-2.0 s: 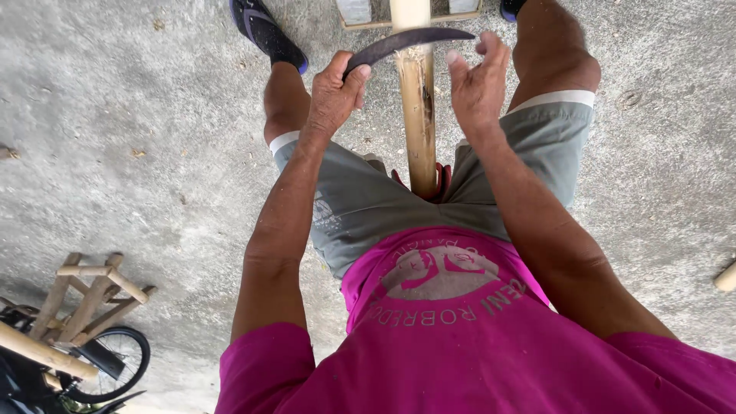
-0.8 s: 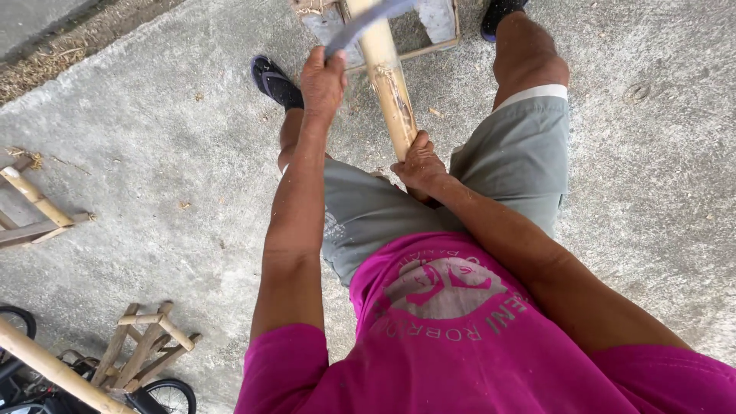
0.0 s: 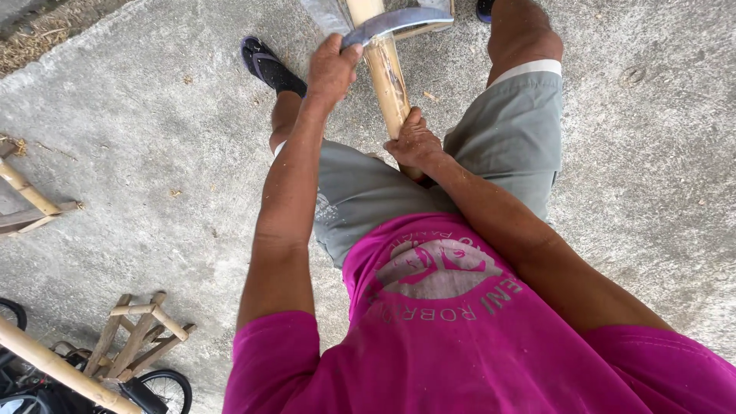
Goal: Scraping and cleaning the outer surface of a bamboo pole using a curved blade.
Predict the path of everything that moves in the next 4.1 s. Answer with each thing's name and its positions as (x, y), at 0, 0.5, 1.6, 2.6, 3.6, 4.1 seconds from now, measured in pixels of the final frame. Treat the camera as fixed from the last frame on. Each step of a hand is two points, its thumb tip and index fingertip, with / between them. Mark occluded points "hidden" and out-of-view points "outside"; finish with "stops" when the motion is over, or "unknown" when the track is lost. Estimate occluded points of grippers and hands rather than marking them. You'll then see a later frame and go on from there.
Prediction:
curved metal blade: (394, 20) (386, 18) (388, 18) (333, 5) (347, 12) (394, 31)
left hand: (344, 34)/(343, 45) (353, 49)/(352, 57) (347, 37)/(342, 43) (348, 35)/(344, 40) (361, 55)/(355, 59) (355, 52)/(351, 51)

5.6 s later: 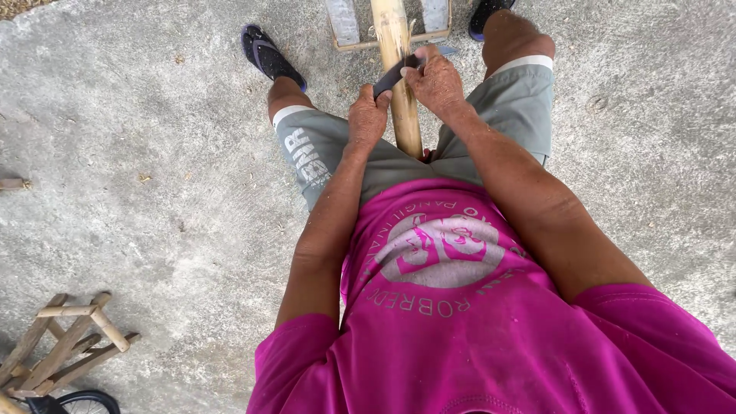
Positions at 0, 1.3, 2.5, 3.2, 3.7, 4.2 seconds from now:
curved metal blade: (405, 66) (364, 26) (379, 15) (386, 24) (376, 44) (372, 54)
bamboo pole: (399, 63) (388, 87) (394, 78) (400, 75) (403, 83) (404, 105)
left hand: (390, 92)/(377, 93) (367, 39)/(359, 40) (375, 52)/(373, 55) (370, 62)/(367, 64) (373, 62)/(372, 71) (378, 57)/(374, 47)
right hand: (407, 69)/(418, 58) (390, 154)/(412, 138) (393, 154)/(413, 137) (392, 149)/(421, 132) (394, 139)/(417, 121) (396, 162)/(400, 134)

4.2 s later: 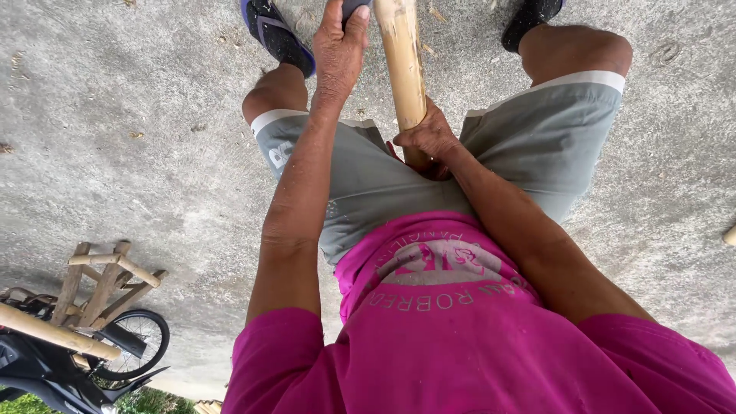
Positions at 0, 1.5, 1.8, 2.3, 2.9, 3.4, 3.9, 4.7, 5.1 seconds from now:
curved metal blade: (355, 5) outside outside outside (365, 1) outside outside outside outside
bamboo pole: (404, 63) (403, 57) (402, 57) (401, 53) (402, 63) (397, 59) (395, 55) stops
left hand: (363, 10)/outside (364, 3)/outside outside (362, 4)/(361, 12) outside outside (354, 2)/(349, 7) (364, 3)/outside outside
right hand: (394, 140)/(400, 101) (402, 149)/(432, 122) (401, 150)/(431, 122) (402, 148)/(429, 120) (400, 148)/(429, 119) (399, 149)/(429, 117) (398, 148)/(428, 115) (395, 147)/(425, 119) (395, 149)/(425, 124)

